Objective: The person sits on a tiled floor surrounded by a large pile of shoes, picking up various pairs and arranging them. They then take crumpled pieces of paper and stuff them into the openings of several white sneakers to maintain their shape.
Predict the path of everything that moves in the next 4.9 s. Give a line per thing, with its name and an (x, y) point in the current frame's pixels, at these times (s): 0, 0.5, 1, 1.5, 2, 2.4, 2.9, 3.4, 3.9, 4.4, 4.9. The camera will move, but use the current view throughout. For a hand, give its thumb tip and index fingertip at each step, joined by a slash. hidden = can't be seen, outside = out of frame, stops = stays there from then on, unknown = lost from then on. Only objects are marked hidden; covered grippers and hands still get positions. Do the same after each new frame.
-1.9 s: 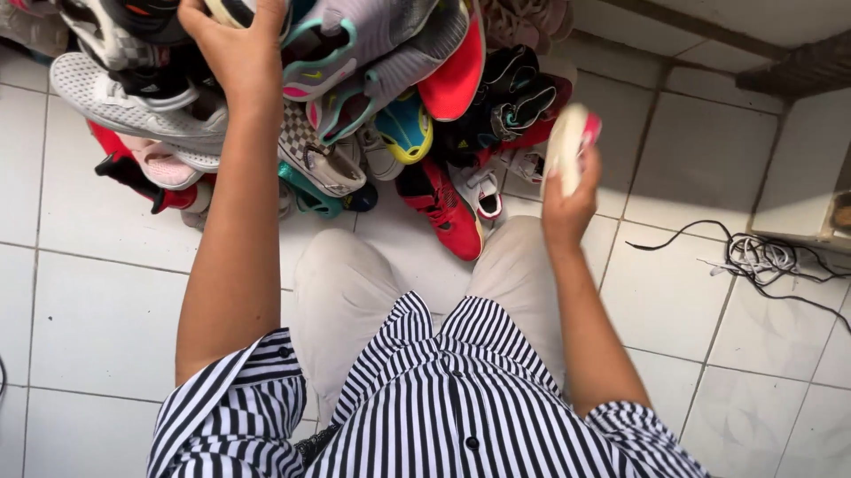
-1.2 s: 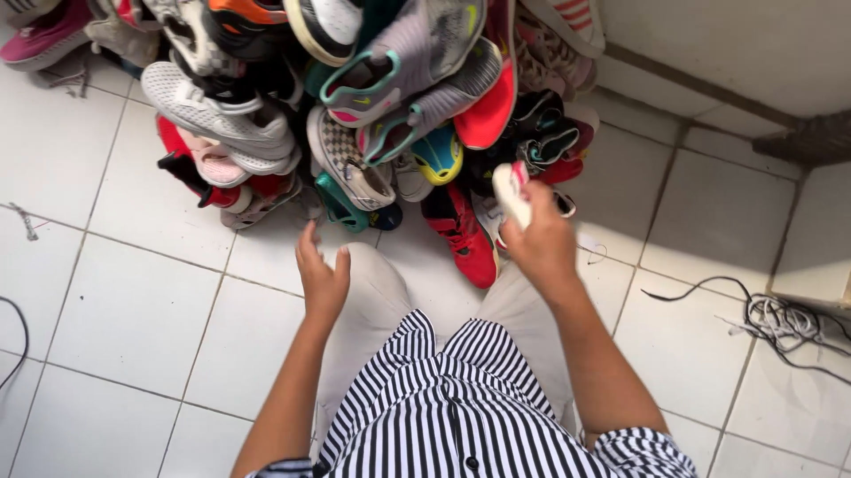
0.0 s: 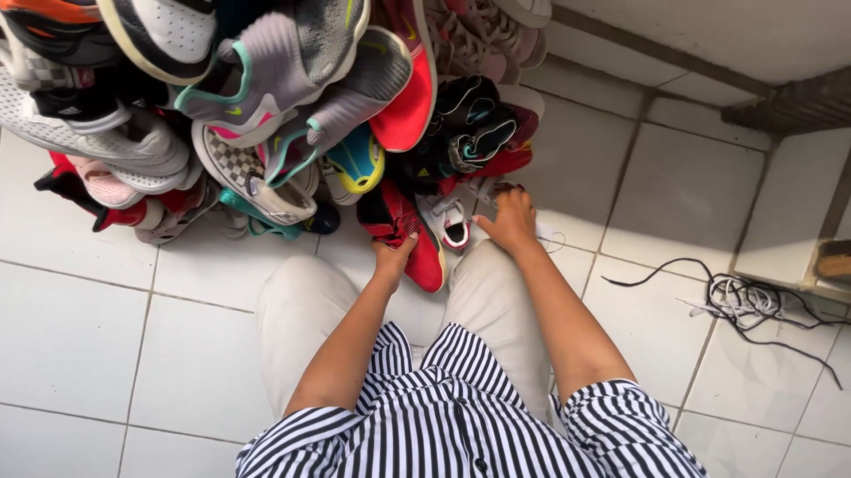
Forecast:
red high-top sneaker: (404, 236) (423, 233) (414, 236) (438, 248) outside outside outside stops
pair of white velcro sneakers with pink heels: (468, 210) (481, 205) (513, 213) (544, 215) outside outside outside outside outside outside hidden
left hand: (421, 228)/(384, 232) (429, 213)/(411, 230) (412, 214)/(409, 241) (447, 250)/(429, 234) outside outside outside (368, 321)/(372, 289) (301, 348)/(304, 320) (266, 352)/(264, 326) outside
right hand: (475, 219)/(498, 196) (490, 214)/(497, 190) (528, 199)/(526, 196) (596, 202)/(574, 177) (512, 15)/outside (491, 32)/(504, 25) (532, 154)/(531, 144) (482, 79)/(490, 56) (553, 275)/(549, 268) (397, 240)/(390, 230) (59, 150)/(48, 134)

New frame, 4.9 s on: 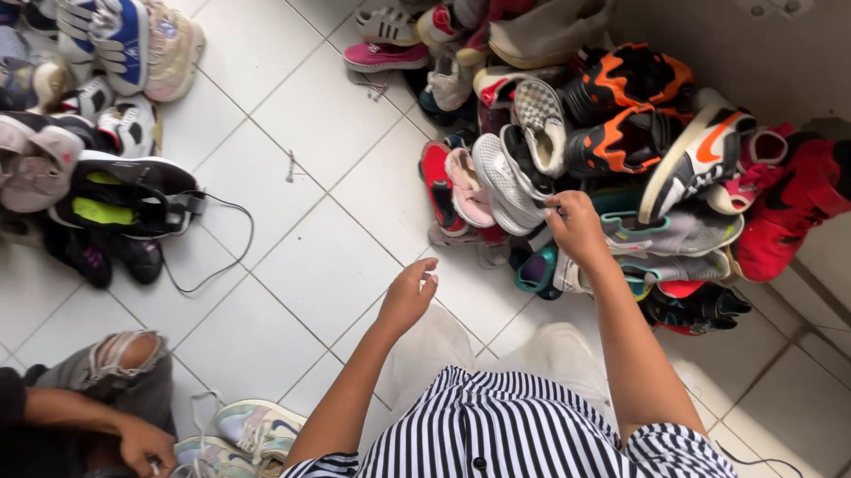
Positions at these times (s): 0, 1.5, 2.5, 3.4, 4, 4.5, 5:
white knit slip-on sneaker: hidden outside outside outside (572, 48) (552, 65) (377, 124)
white knit slip-on sneaker: (549, 32) (549, 32) (549, 32) (549, 32) (554, 37) (574, 4) (445, 110)
left hand: (434, 278)/(435, 261) (374, 44)/(386, 36) (470, 0)/outside (455, 31)/(483, 29) (478, 52)/(523, 49) (495, 12)/(535, 6) (395, 46)/(409, 64)
right hand: (549, 212)/(547, 202) (587, 116)/(607, 97) (592, 108)/(617, 88) (496, 58)/(530, 71) (482, 118)/(519, 140) (472, 93)/(495, 129) (330, 121)/(344, 158)

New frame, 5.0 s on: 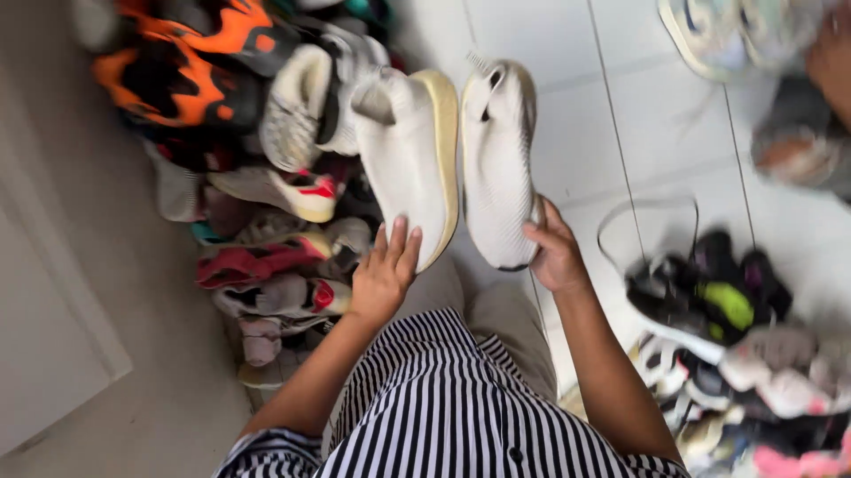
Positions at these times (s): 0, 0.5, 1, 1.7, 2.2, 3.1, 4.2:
white knit slip-on sneaker: (500, 166) (615, 352) (668, 419) (541, 382) (538, 386) outside outside
white knit slip-on sneaker: (410, 162) (556, 304) (559, 345) (535, 334) (516, 347) outside outside
left hand: (416, 265)/(416, 235) (532, 374)/(543, 350) (590, 321)/(587, 296) (528, 364)/(527, 334) (502, 348)/(511, 337) outside outside
right hand: (524, 227)/(527, 190) (595, 400)/(607, 365) (688, 449)/(692, 429) (586, 348)/(597, 345) (532, 413)/(538, 404) outside outside

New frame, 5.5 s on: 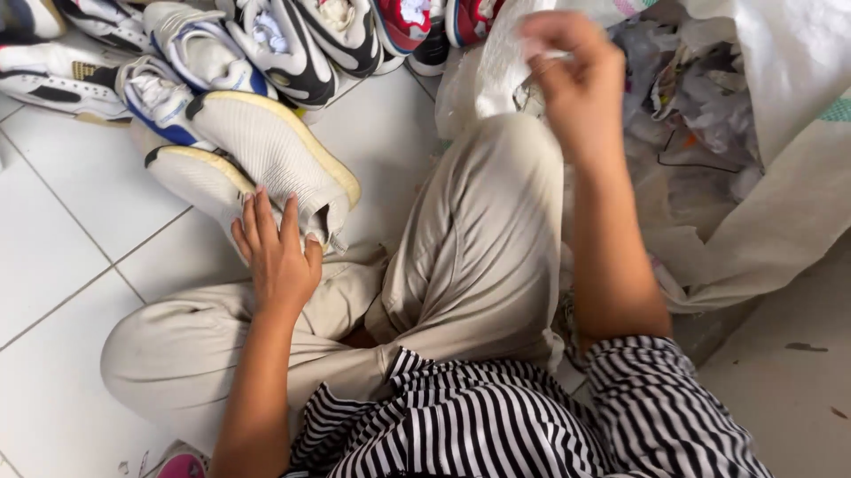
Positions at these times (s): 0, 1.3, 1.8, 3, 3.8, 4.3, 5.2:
white knit slip-on sneaker: (277, 159) (277, 159) (344, 219) (337, 217) (347, 215) (340, 194) (343, 178)
white knit slip-on sneaker: (219, 193) (231, 225) stops
crumpled newspaper wad: hidden (377, 207) (384, 173) (327, 176) (363, 158) (390, 178) (352, 214)
left hand: (312, 238)/(291, 196) (331, 214)/(329, 213) (344, 210)/(318, 177) (358, 204)/(346, 190) (343, 204)/(341, 204) (347, 206)/(350, 196) (348, 181)/(343, 177)
right hand: (525, 53)/(516, 45) (366, 215)/(400, 161) (379, 163)/(419, 132) (327, 174)/(316, 159) (360, 144)/(363, 142) (399, 195)/(390, 154) (369, 224)/(362, 202)

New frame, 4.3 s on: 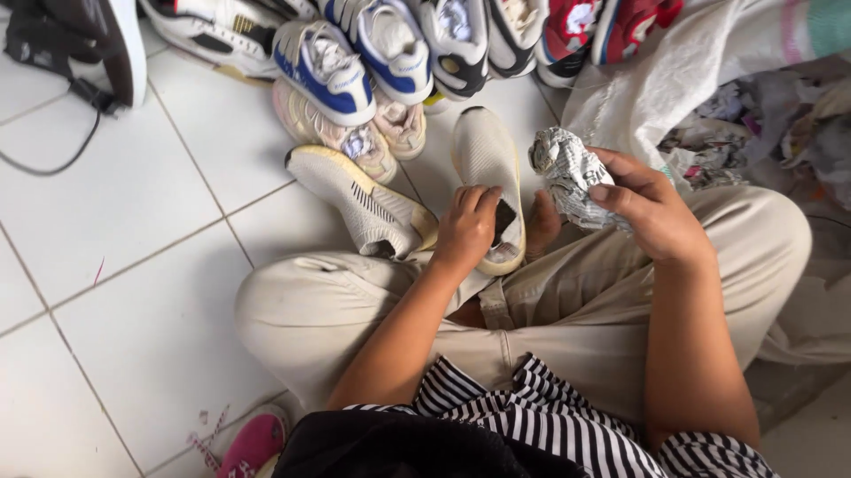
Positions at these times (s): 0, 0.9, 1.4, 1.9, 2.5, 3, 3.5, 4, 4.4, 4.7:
white knit slip-on sneaker: (488, 183) (473, 168) (473, 159) (471, 170) (468, 161) (467, 170) (467, 165) (467, 161) (463, 162) (474, 164)
crumpled newspaper wad: (574, 177) (488, 204) (480, 189) (494, 210) (484, 209) (476, 207) hidden hidden hidden hidden
left hand: (492, 196)/(497, 187) (476, 172)/(472, 167) (477, 174)/(474, 171) (473, 180)/(474, 177) (475, 185)/(477, 183) (453, 209)/(446, 189) (459, 219)/(471, 211) (481, 244)/(472, 227) (466, 234)/(467, 231) (464, 252)/(460, 232)
right hand: (586, 194)/(576, 153) (502, 217)/(501, 194) (497, 200)/(490, 157) (499, 218)/(498, 181) (473, 191)/(483, 153) (473, 209)/(478, 165) (476, 179)/(470, 154) (475, 194)/(484, 164) (487, 184)/(482, 163) (467, 204)/(474, 153)

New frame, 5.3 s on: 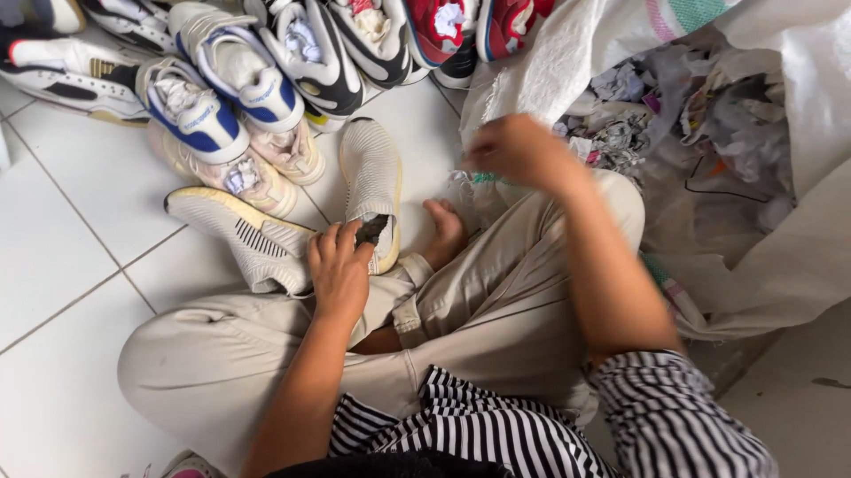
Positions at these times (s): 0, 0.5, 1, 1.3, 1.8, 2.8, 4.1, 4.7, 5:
crumpled white paper wad: hidden (576, 106) (644, 109) (467, 158) (387, 221) (389, 234) (380, 238) (382, 237) hidden
left hand: (366, 254)/(367, 251) (372, 247)/(379, 241) (371, 246)/(378, 239) (376, 252)/(380, 235) (381, 247)/(380, 247) (377, 253)/(376, 259) (377, 267)/(378, 258) (368, 234)/(354, 213) (357, 219)/(355, 219)
right hand: (467, 161)/(471, 153) (568, 125)/(582, 90) (657, 117)/(663, 98) (491, 161)/(485, 132) (407, 222)/(396, 206) (407, 230)/(400, 228) (391, 250)/(393, 241) (392, 219)/(390, 215) (392, 223)/(390, 221)

